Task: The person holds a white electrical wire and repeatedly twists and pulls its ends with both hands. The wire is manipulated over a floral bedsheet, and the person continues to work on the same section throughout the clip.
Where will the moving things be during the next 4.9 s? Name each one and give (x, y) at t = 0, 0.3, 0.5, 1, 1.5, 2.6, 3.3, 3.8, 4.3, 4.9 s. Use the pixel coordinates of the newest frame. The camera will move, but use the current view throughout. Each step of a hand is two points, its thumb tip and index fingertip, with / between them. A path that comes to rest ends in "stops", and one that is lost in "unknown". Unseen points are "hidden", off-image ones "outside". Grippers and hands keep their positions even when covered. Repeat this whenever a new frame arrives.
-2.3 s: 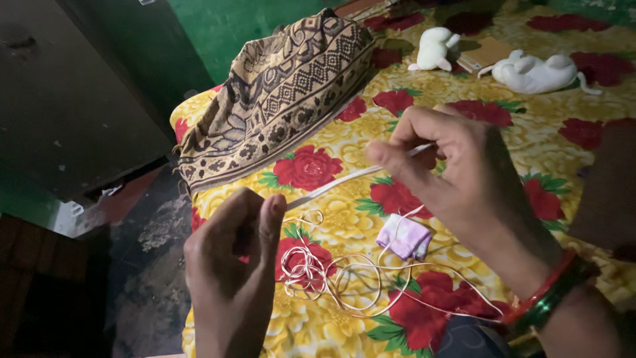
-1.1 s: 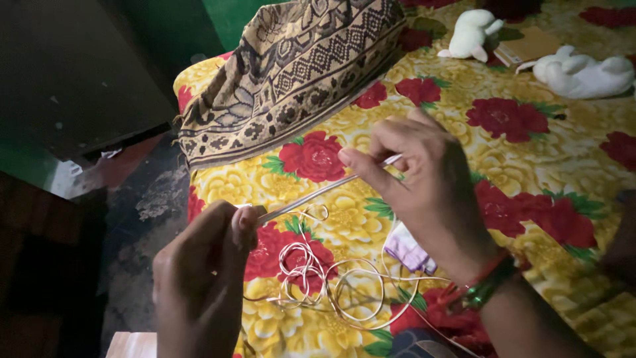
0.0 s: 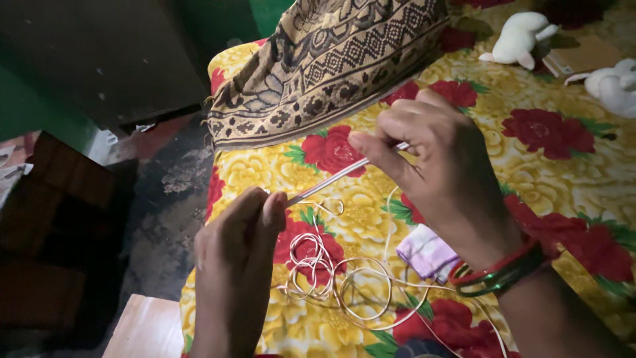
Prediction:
white electrical wire with socket: (329, 181) (337, 178) (328, 176) (326, 161) (316, 173) (322, 186) (341, 181) (356, 173) (359, 173) (356, 189)
left hand: (278, 196)/(265, 225) (285, 194)/(275, 214) (281, 184)/(272, 196) (293, 169)/(279, 168) (277, 185)/(279, 187) (288, 200)/(287, 225) (316, 191)/(315, 210) (330, 188)/(323, 204) (329, 182)/(327, 216) (330, 195)/(321, 221)
right hand: (354, 138)/(385, 149) (359, 127)/(385, 142) (355, 136)/(390, 151) (341, 132)/(374, 147) (335, 147)/(359, 148) (344, 156)/(360, 166) (355, 159)/(375, 166) (371, 146)/(387, 147) (382, 146)/(400, 151) (370, 163)/(385, 168)

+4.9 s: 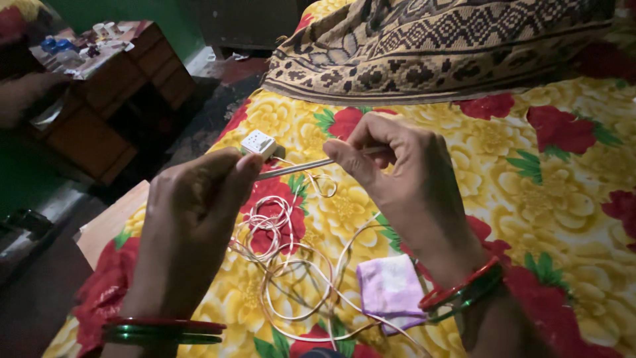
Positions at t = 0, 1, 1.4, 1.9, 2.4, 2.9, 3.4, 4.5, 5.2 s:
white electrical wire with socket: (296, 168) (259, 150) (236, 158) (245, 130) (275, 143) (299, 128) (312, 116) (275, 153) (277, 146)
left hand: (253, 157)/(239, 184) (197, 140)/(202, 169) (176, 139)/(161, 185) (198, 126)/(199, 170) (244, 120)/(230, 151) (278, 115)/(256, 145) (287, 119)/(266, 150) (258, 143)/(256, 170) (221, 112)/(240, 150)
right hand: (327, 145)/(353, 164) (293, 123)/(330, 161) (274, 130)/(322, 165) (266, 86)/(322, 118) (295, 111)/(300, 161) (319, 131)/(330, 149) (333, 109)/(354, 116) (283, 166)/(297, 163) (319, 123)/(348, 148)

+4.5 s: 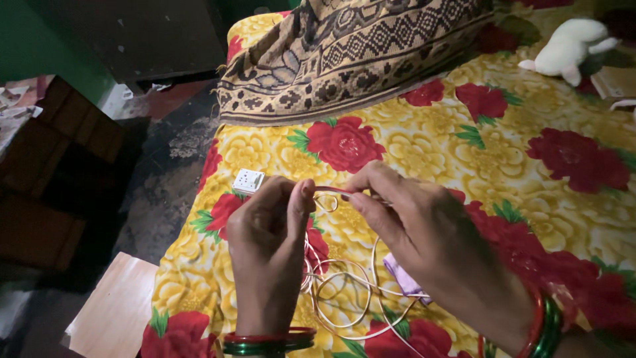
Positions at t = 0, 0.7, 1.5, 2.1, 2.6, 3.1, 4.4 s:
white electrical wire with socket: (331, 189) (332, 183) (446, 185) (352, 206) (282, 189) (268, 190) (337, 195)
left hand: (309, 184)/(310, 206) (277, 169)/(301, 195) (402, 172)/(400, 222) (302, 198)/(310, 225) (228, 193)/(243, 196) (200, 177)/(222, 192) (284, 200)/(271, 228)
right hand: (353, 199)/(356, 191) (363, 156)/(383, 166) (482, 146)/(505, 183) (393, 172)/(424, 198) (313, 143)/(348, 168) (324, 167)/(362, 206) (374, 163)/(403, 202)

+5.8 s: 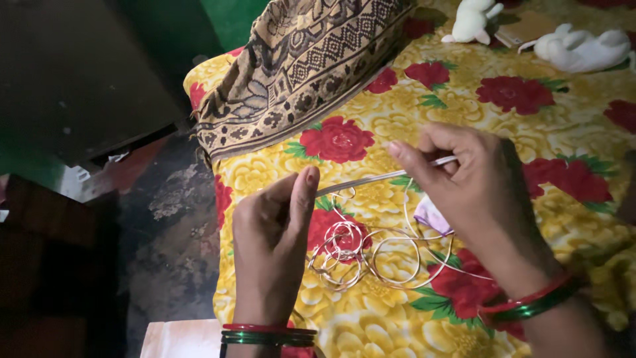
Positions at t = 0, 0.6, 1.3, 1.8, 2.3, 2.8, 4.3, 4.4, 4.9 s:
white electrical wire with socket: (360, 182) (367, 171) (416, 156) (373, 142) (377, 142) (334, 165) (283, 210) (279, 215) (327, 235)
left hand: (312, 175)/(304, 211) (348, 159)/(353, 185) (398, 155)/(367, 190) (367, 130)/(340, 154) (366, 123)/(336, 147) (312, 145)/(288, 184) (221, 197)/(219, 235) (225, 199)/(227, 228) (285, 218)/(255, 261)
right hand: (397, 150)/(427, 174) (380, 157)/(393, 168) (436, 131)/(444, 149) (397, 131)/(378, 135) (396, 153)/(386, 160) (355, 153)/(367, 178) (333, 146)/(357, 198) (325, 160)/(363, 207) (364, 184)/(395, 221)

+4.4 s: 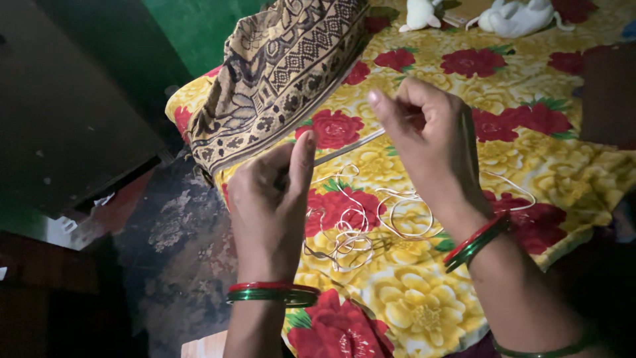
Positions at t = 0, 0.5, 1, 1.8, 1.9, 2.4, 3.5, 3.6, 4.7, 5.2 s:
white electrical wire with socket: (348, 148) (390, 156) (380, 158) (366, 137) (367, 135) (310, 119) (318, 117) (319, 120) (298, 83) (295, 97)
left hand: (308, 136)/(306, 168) (361, 140)/(338, 186) (364, 134)/(352, 176) (338, 119)/(329, 153) (340, 119)/(325, 154) (285, 98)/(277, 129) (279, 92)/(277, 113) (285, 93)/(278, 120) (271, 39)/(262, 56) (274, 68)/(267, 85)
right hand: (376, 96)/(412, 130) (409, 112)/(439, 138) (388, 127)/(400, 164) (393, 109)/(415, 125) (389, 106)/(411, 119) (329, 103)/(348, 108) (347, 92)/(378, 121) (343, 99)/(372, 124) (313, 82)/(329, 107) (311, 83)/(321, 105)

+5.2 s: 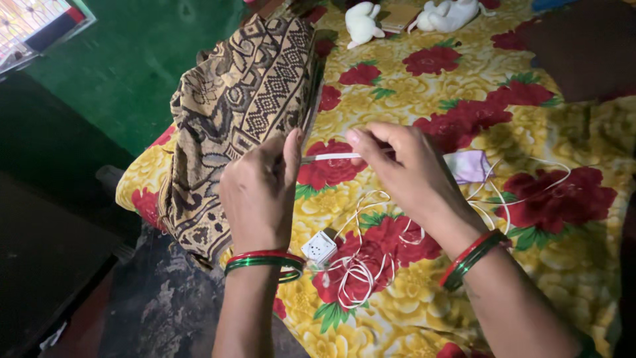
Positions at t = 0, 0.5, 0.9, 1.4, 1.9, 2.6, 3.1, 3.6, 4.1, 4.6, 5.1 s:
white electrical wire with socket: (331, 156) (280, 75) (314, 136) (324, 146) (319, 138) (302, 129) (328, 141) (342, 140) (342, 141) (340, 159) (341, 164)
left hand: (297, 130)/(285, 152) (245, 47)/(232, 85) (295, 123)/(283, 148) (302, 138)/(289, 161) (298, 134)/(286, 156) (287, 123)/(281, 150) (314, 139)/(309, 164) (333, 138)/(326, 166) (329, 143)/(323, 173) (322, 178)/(317, 187) (323, 180)/(319, 198)
right hand: (350, 135)/(362, 155) (284, 57)/(319, 72) (316, 117)/(345, 125) (332, 119)/(368, 136) (323, 115)/(352, 123) (305, 113)/(319, 129) (328, 121)/(333, 128) (338, 116)/(363, 131) (344, 110)/(364, 124) (353, 135)/(361, 143) (356, 143)/(370, 147)

